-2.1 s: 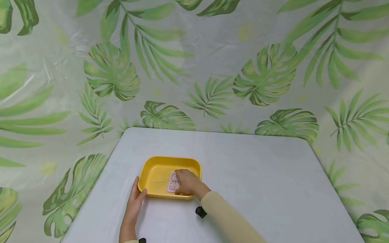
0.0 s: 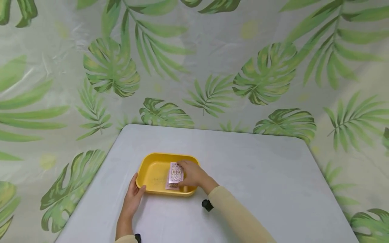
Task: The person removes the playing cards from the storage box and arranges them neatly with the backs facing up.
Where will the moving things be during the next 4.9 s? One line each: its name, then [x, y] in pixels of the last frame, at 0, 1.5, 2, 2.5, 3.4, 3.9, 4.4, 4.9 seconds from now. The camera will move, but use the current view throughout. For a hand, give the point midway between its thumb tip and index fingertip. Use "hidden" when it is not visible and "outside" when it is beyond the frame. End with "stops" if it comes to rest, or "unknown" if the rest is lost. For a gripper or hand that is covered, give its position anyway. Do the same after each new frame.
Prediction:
red-backed playing card: [176, 173] [215, 170] [212, 175] stops
right hand: [180, 172] [218, 169] [215, 174] [214, 177] [214, 178] [213, 174] [209, 162] [198, 161]

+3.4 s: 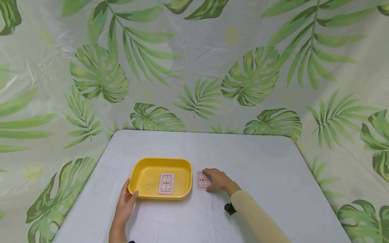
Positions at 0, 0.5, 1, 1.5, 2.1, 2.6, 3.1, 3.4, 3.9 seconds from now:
right hand: [206, 179] [205, 175] [201, 163] [190, 163] [178, 172] [173, 180] [171, 181] stops

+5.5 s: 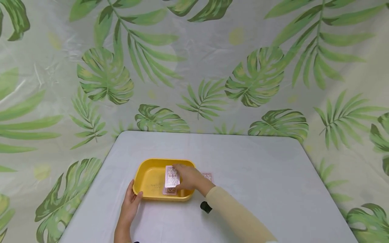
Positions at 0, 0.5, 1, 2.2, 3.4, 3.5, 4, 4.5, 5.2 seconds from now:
red-backed playing card: [173, 176] [181, 170] [196, 167] [219, 178] [221, 180] stops
right hand: [177, 176] [186, 169] [200, 167] [223, 177] [224, 181] [224, 181] [223, 177] [219, 172] [203, 164]

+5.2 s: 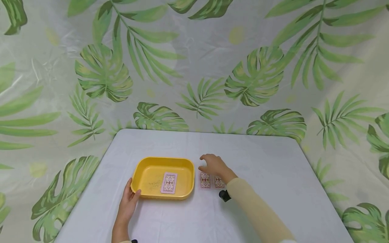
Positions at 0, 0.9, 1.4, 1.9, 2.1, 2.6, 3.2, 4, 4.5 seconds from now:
right hand: [202, 163] [182, 169] [176, 177] [172, 180] [171, 181] [171, 182] [172, 181] [173, 178] [176, 177]

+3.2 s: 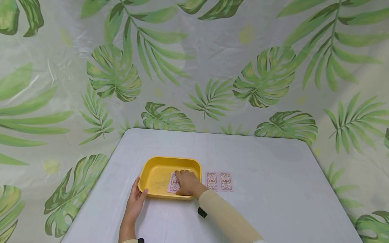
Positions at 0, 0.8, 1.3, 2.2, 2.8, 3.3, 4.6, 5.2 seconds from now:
red-backed playing card: [175, 183] [177, 180] [180, 177] [196, 170] [205, 170] [212, 172] [235, 177] [244, 179]
right hand: [178, 182] [180, 179] [182, 177] [198, 170] [207, 169] [213, 171] [237, 176] [246, 178]

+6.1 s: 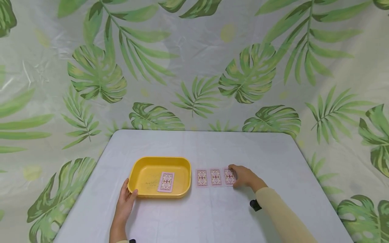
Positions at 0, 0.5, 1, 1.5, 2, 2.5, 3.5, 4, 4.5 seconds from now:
right hand: [233, 176] [233, 176] [226, 167] [208, 166] [194, 164] [181, 169] [172, 178] stops

